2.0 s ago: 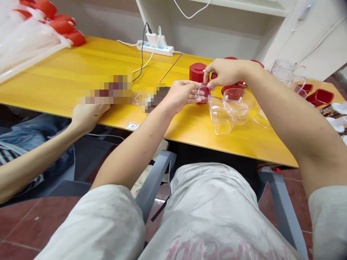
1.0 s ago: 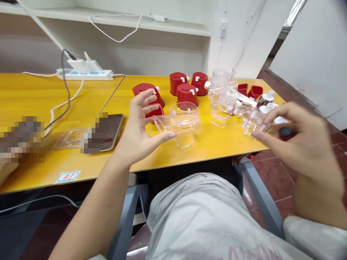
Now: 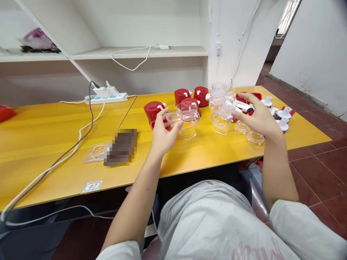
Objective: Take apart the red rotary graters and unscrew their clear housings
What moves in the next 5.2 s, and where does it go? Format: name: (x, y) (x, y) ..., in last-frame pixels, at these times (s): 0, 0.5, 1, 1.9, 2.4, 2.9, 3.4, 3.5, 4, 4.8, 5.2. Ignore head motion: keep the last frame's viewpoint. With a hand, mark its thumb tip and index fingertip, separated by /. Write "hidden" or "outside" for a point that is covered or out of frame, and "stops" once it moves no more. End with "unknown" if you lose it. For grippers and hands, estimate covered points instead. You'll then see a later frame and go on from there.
clear grater housing: (183, 118) (169, 125) (154, 122) (155, 117) (156, 110) (116, 70) (136, 92) (136, 92) (136, 97) stops
clear grater housing: (223, 114) (214, 121) (185, 121) (178, 113) (180, 113) (154, 67) (166, 93) (165, 93) (162, 93) (162, 90) (162, 90)
red and black screwdriver: hidden hidden hidden hidden (206, 127) (179, 93) hidden hidden hidden hidden hidden
left hand: (185, 120)/(171, 109) (173, 133)/(157, 124) (159, 126)/(139, 119) (158, 123)/(141, 113) (159, 114)/(148, 108) (130, 80)/(103, 71) (145, 101)/(128, 92) (145, 100)/(126, 93) (128, 75)/(112, 79) (179, 145)/(175, 152) (179, 146)/(177, 151)
right hand: (232, 112)/(237, 94) (214, 130)/(215, 117) (181, 133)/(182, 118) (171, 119)/(171, 105) (174, 111)/(177, 105) (150, 64)/(152, 58) (156, 86)/(161, 82) (158, 88)/(163, 84) (158, 97)/(161, 90) (149, 112)/(141, 109) (148, 111)/(141, 107)

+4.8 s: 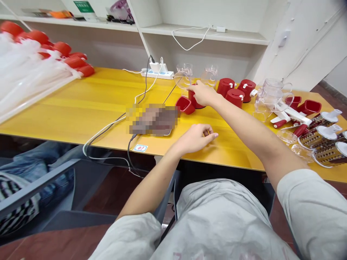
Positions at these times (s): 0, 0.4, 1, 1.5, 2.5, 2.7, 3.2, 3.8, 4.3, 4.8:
red square food pusher: (185, 105) (185, 105) (185, 105) (195, 111) (213, 115) stops
red grater base: (196, 99) (197, 99) (203, 104) (208, 97) stops
clear grater housing: (266, 103) (266, 103) (266, 103) (266, 103) (266, 107) (267, 107) (248, 130) (248, 133) stops
red and black screwdriver: hidden hidden hidden hidden hidden hidden (300, 143) (314, 93) (286, 86) (292, 87)
left hand: (219, 135)/(212, 140) (217, 136)/(212, 140) (217, 138)/(212, 142) (217, 140)/(212, 143) (217, 137)/(214, 136) (222, 138)/(220, 134) (257, 141)/(242, 110) (254, 143)/(244, 117) (259, 142)/(244, 117) (258, 142)/(245, 116)
right hand: (194, 95)/(187, 90) (193, 93)/(188, 89) (192, 99)/(191, 95) (197, 118)/(200, 112) unknown

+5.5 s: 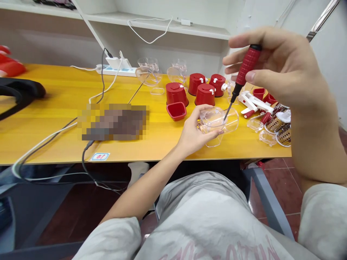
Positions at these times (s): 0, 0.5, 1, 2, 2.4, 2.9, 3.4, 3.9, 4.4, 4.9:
red and black screwdriver: (243, 75) (242, 74) (240, 73) (247, 75) (253, 68) (238, 67) (229, 65) (230, 66) (232, 64) (223, 65)
left hand: (224, 134)/(212, 109) (224, 134)/(212, 109) (225, 134)/(212, 110) (225, 134)/(212, 109) (225, 136)/(212, 107) (223, 124)/(211, 106) stops
right hand: (231, 85)/(225, 48) (228, 80)/(230, 47) (229, 89)/(229, 44) (226, 86)/(234, 43) (245, 78)/(255, 24) (226, 72)/(228, 29) (213, 69)/(213, 49) (224, 51)/(221, 58) (221, 59)/(220, 46) (213, 57)/(210, 38)

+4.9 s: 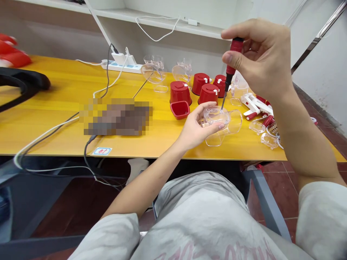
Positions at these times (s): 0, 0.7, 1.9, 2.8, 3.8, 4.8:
red and black screwdriver: (232, 66) (242, 65) (241, 64) (243, 50) (230, 61) (213, 64)
right hand: (223, 58)/(221, 39) (228, 62)/(228, 36) (228, 64)/(229, 45) (238, 63)/(232, 20) (220, 70)/(216, 24) (206, 63)/(193, 46)

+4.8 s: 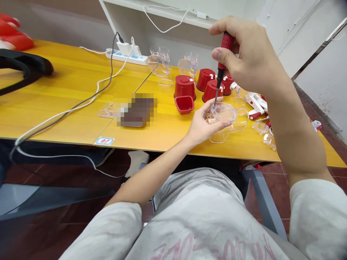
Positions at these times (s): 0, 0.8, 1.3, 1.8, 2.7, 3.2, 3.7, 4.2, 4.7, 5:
red and black screwdriver: (223, 59) (231, 61) (231, 63) (231, 60) (227, 59) (228, 65) (229, 62) (227, 62) (230, 63) (231, 62)
left hand: (232, 125)/(223, 99) (232, 127)/(223, 99) (231, 127)/(223, 98) (231, 128)/(224, 98) (228, 130)/(223, 100) stops
right hand: (216, 58)/(205, 39) (217, 68)/(227, 48) (218, 61)/(227, 56) (217, 51)/(225, 54) (215, 53)/(213, 39) (220, 47)/(211, 49) (217, 48)/(211, 39) (219, 53)/(213, 39) (232, 62)/(218, 28) (230, 60)/(218, 31)

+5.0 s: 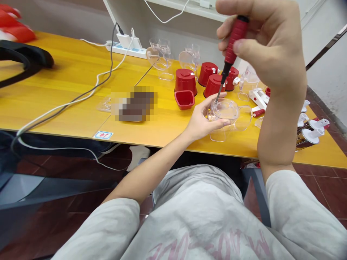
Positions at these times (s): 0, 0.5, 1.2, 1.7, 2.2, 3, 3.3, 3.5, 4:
red and black screwdriver: (233, 50) (230, 48) (233, 48) (228, 47) (232, 48) (244, 36) (250, 40) (242, 44) (252, 63)
left hand: (228, 128)/(225, 94) (229, 128)/(226, 95) (228, 129)/(225, 95) (228, 128)/(225, 95) (228, 128)/(225, 95) (229, 129)/(225, 95) (230, 128)/(226, 95) (230, 129)/(225, 95) (236, 131)/(228, 96)
right hand: (232, 47)/(218, 11) (226, 40)/(212, 14) (241, 49)/(219, 14) (228, 40)/(216, 14) (221, 51)/(216, 24) (247, 47)/outside (258, 56)/outside (254, 60)/outside (244, 80)/(235, 17)

